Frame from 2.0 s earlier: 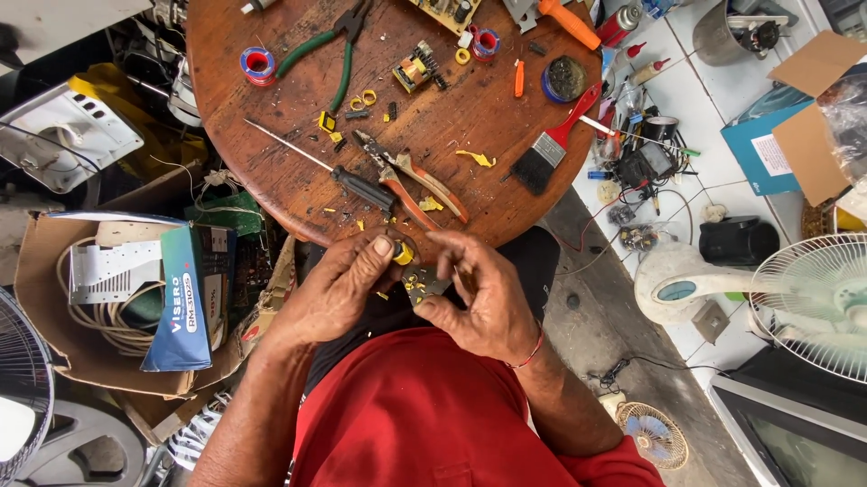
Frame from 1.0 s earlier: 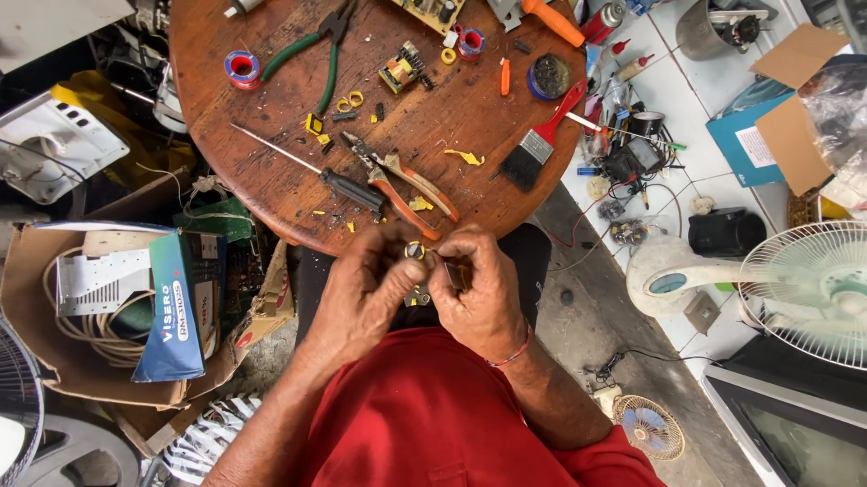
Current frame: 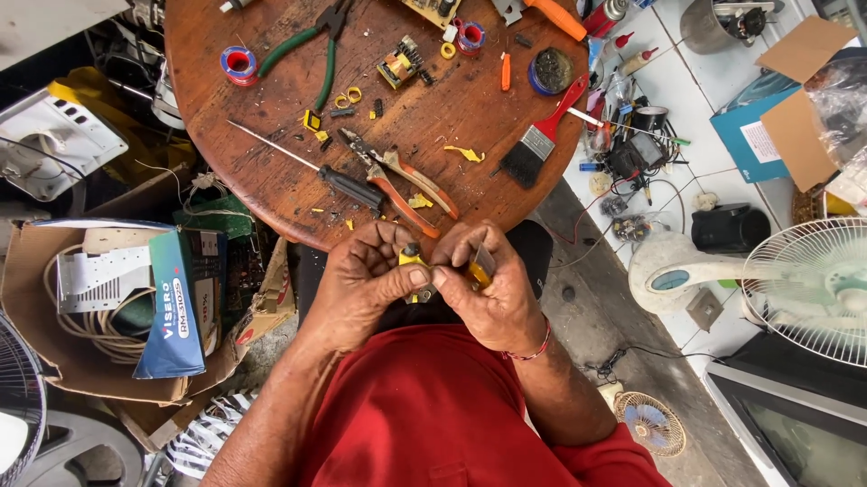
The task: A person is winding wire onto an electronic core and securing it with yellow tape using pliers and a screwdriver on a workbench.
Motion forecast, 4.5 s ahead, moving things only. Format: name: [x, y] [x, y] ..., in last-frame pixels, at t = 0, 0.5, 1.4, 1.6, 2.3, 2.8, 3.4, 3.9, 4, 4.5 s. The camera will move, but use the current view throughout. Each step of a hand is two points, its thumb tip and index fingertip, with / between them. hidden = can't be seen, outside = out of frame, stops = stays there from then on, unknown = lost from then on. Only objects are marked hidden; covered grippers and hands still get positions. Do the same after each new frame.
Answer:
small transformer core with yellow wrap: [409, 256] [405, 260] [403, 257] [408, 249] [410, 252] [407, 247] [398, 249] [393, 241] [396, 245] [408, 248]
yellow utility knife: [480, 273] [493, 272] [512, 265] [507, 270] [535, 272] [538, 273] [549, 267] [557, 259] [558, 253] [535, 249]
strip of yellow tape: [412, 261] [427, 268] [438, 261] [435, 260] [453, 264] [452, 256] [454, 255] [455, 246] [456, 246] [423, 256]
left hand: [428, 271]/[419, 248] [401, 253]/[423, 256] [408, 264]/[419, 257] [408, 262]/[424, 238] [409, 259]/[414, 210] [413, 256]/[414, 232] [409, 270]/[412, 235] [389, 243]/[400, 217] [391, 244]/[400, 221] [413, 251]/[408, 236]
right hand: [437, 264]/[461, 264] [452, 262]/[476, 260] [471, 258]/[491, 257] [468, 261]/[486, 261] [498, 260]/[515, 259] [498, 257]/[513, 257] [506, 252]/[520, 250] [517, 245]/[533, 243] [524, 239]/[529, 228] [431, 258]/[425, 250]

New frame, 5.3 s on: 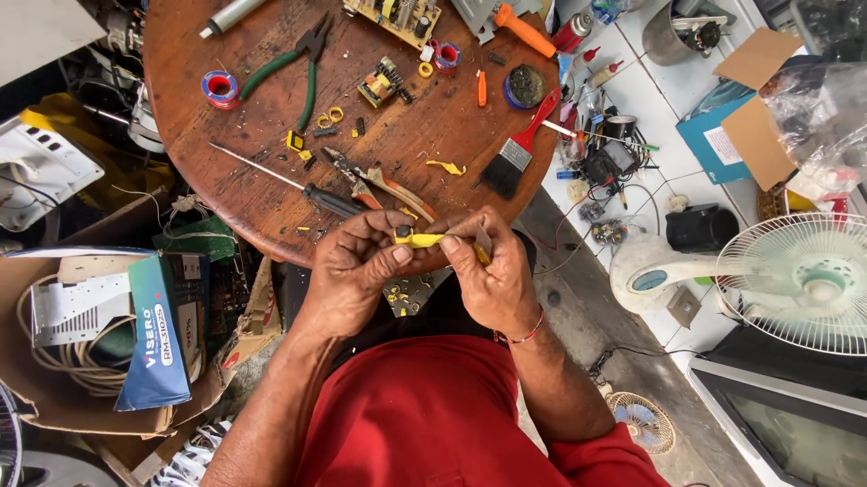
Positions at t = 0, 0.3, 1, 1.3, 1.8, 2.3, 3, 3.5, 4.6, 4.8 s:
yellow utility knife: [481, 253] [488, 240] [482, 270] [475, 267] [475, 251] [478, 274] [486, 271] [487, 271] [475, 269] [476, 269]
strip of yellow tape: [425, 239] [432, 227] [440, 239] [435, 234] [447, 248] [452, 252] [458, 249] [463, 249] [464, 237] [470, 241]
left hand: [411, 256]/[413, 224] [399, 234]/[415, 206] [408, 241]/[423, 216] [400, 236]/[416, 211] [430, 256]/[424, 222] [414, 252]/[424, 229] [427, 264]/[426, 234] [430, 258]/[416, 227] [432, 263]/[423, 216] [427, 245]/[413, 218]
right hand: [450, 233]/[444, 236] [463, 222]/[463, 228] [475, 232]/[475, 238] [472, 227]/[469, 226] [423, 255]/[426, 243] [432, 254]/[437, 257] [455, 244]/[454, 246] [454, 241]/[453, 244] [452, 236]/[457, 240] [446, 244]/[455, 227]

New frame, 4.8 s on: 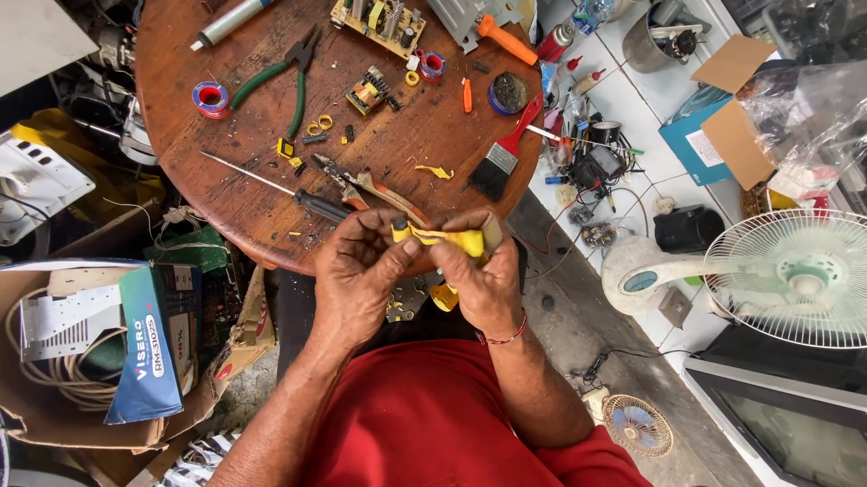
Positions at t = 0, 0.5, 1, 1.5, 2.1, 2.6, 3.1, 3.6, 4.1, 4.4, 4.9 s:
small transformer core with yellow wrap: [401, 230] [410, 235] [410, 231] [406, 236] [391, 232] [318, 198] [365, 207] [367, 211] [360, 208] [355, 212] [351, 216]
yellow utility knife: [465, 266] [455, 265] [467, 259] [468, 262] [471, 258] [491, 219] [431, 224] [437, 227] [450, 221] [448, 219] [453, 209]
strip of yellow tape: [458, 239] [468, 242] [474, 238] [490, 232] [495, 231] [404, 122] [491, 151] [490, 159] [503, 153] [502, 150] [507, 139]
thin copper wire: [428, 233] [437, 230] [440, 223] [438, 226] [428, 223] [345, 178] [404, 184] [409, 190] [413, 189] [410, 190] [410, 183]
left hand: [417, 245]/[403, 219] [422, 248]/[414, 224] [428, 258]/[412, 215] [403, 243]/[409, 218] [402, 242]/[399, 219] [332, 194]/[325, 192] [377, 207]/[362, 191] [383, 211]/[368, 194] [370, 210]/[365, 193] [364, 214]/[363, 199] [345, 215]/[351, 192]
right hand: [435, 243]/[443, 227] [432, 231]/[431, 227] [450, 221]/[450, 225] [465, 218]/[464, 222] [472, 214]/[471, 216] [522, 159]/[479, 159] [379, 192]/[378, 189] [413, 186]/[411, 188] [433, 175]/[434, 180] [430, 173]/[432, 180] [442, 159]/[440, 164]

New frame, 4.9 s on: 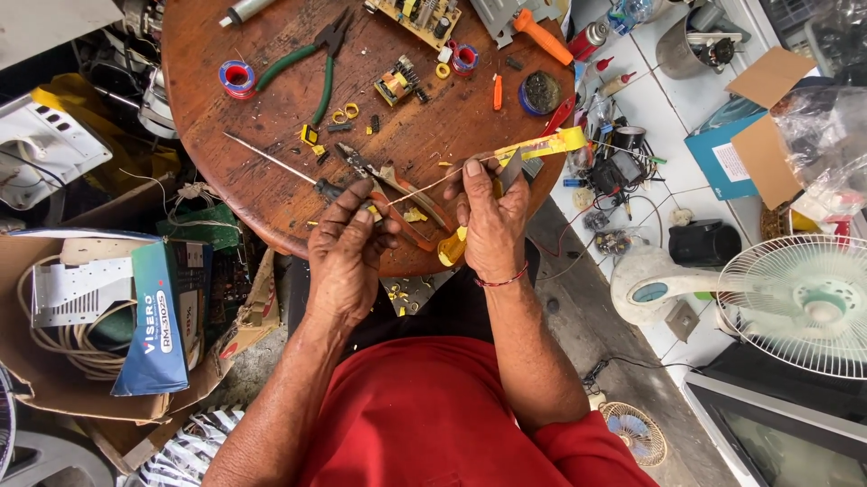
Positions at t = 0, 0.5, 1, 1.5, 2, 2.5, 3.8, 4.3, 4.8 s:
yellow utility knife: [478, 212] [471, 215] [437, 216] [444, 219] [446, 234] [440, 239] [444, 225] [447, 217] [430, 213]
strip of yellow tape: [542, 145] [542, 122] [540, 115] [561, 153] [565, 144] [532, 134] [525, 134] [529, 130] [515, 129]
thin copper wire: [436, 183] [430, 180] [454, 179] [458, 188] [454, 186] [432, 168] [440, 171] [439, 166] [431, 168]
left hand: [367, 210]/[374, 186] [361, 210]/[366, 193] [380, 211]/[375, 196] [387, 216]/[382, 191] [381, 220]/[375, 200] [364, 213]/[364, 190] [379, 218]/[376, 191] stops
right hand: [472, 160]/[469, 166] [473, 159]/[461, 162] [394, 210]/[392, 207] [408, 203]/[400, 206] [418, 189]/[404, 197] [420, 181]/[403, 182] [420, 183]/[413, 189] [427, 171]/[420, 175] [386, 208]/[388, 205]

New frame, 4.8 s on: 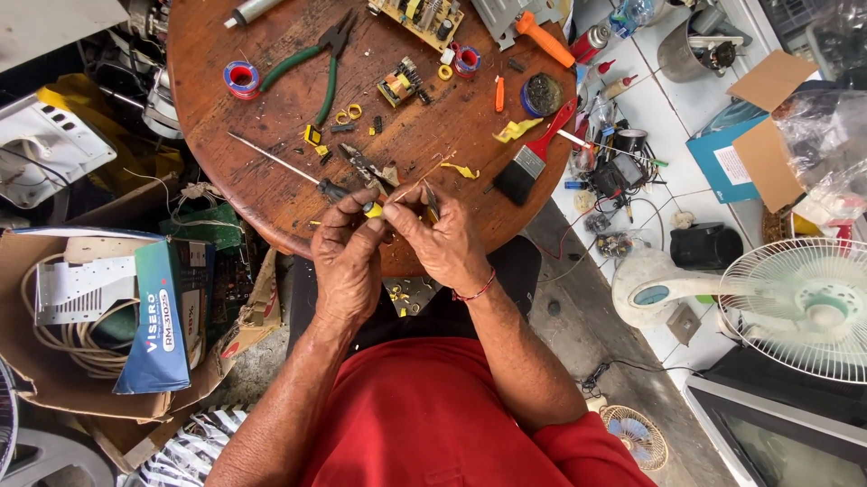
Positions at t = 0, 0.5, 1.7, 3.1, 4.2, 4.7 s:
yellow utility knife: [432, 214] [436, 212] [438, 205] [418, 234] [430, 244] [445, 244]
strip of yellow tape: [518, 130] [505, 117] [525, 132] [528, 131] [447, 54] [290, 86]
thin copper wire: [433, 169] [436, 175] [445, 177] [441, 185] [364, 144] [275, 201]
left hand: [380, 218]/[371, 192] [390, 218]/[376, 190] [374, 209]/[368, 184] [357, 215]/[365, 193] [363, 209]/[362, 193] [380, 215]/[371, 196]
right hand: [389, 208]/[391, 205] [400, 197]/[400, 196] [402, 192]/[403, 192] [401, 186]/[392, 201] [390, 236]/[391, 211] [395, 235]/[392, 215]

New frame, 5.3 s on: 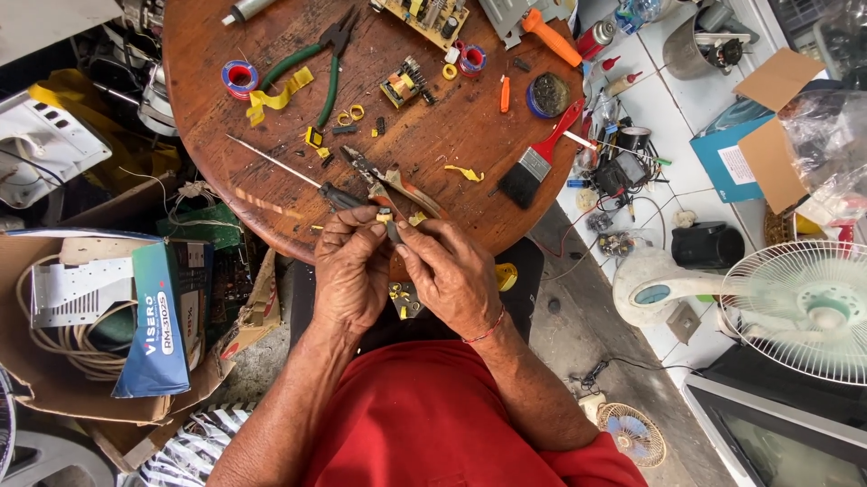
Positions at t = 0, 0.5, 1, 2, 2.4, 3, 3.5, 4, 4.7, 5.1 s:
small transformer core with yellow wrap: [385, 216] [380, 220] [375, 221] [388, 226] [379, 235] hidden hidden hidden hidden hidden
yellow utility knife: [451, 252] [455, 237] [447, 234] [453, 251] [498, 231] [462, 242] [484, 260] [452, 238] [516, 269] [482, 286]
strip of yellow tape: [278, 96] [208, 128] [162, 112] [167, 140] [192, 208] [236, 235] [258, 414] [219, 105] [327, 184] [303, 158]
thin copper wire: [282, 210] [286, 181] [285, 175] [291, 185] [309, 197] [295, 198] hidden hidden [493, 327] [466, 354]
left hand: [383, 225]/[375, 212] [379, 229]/[371, 219] [368, 228]/[370, 215] [388, 230]/[381, 221] [382, 237]/[383, 216] [353, 203]/[371, 199] [319, 255]/[345, 243] [449, 285]/[441, 289] [377, 219]/[397, 217] [392, 231]/[413, 221]
right hand: [406, 245]/[397, 225] [410, 234]/[397, 226] [408, 240]/[397, 207] [411, 246]/[394, 223] [457, 218]/[439, 192] [452, 228]/[433, 208] [474, 207]/[458, 182] [418, 246]/[412, 234] [483, 261]/[472, 259] [457, 265]/[445, 265]

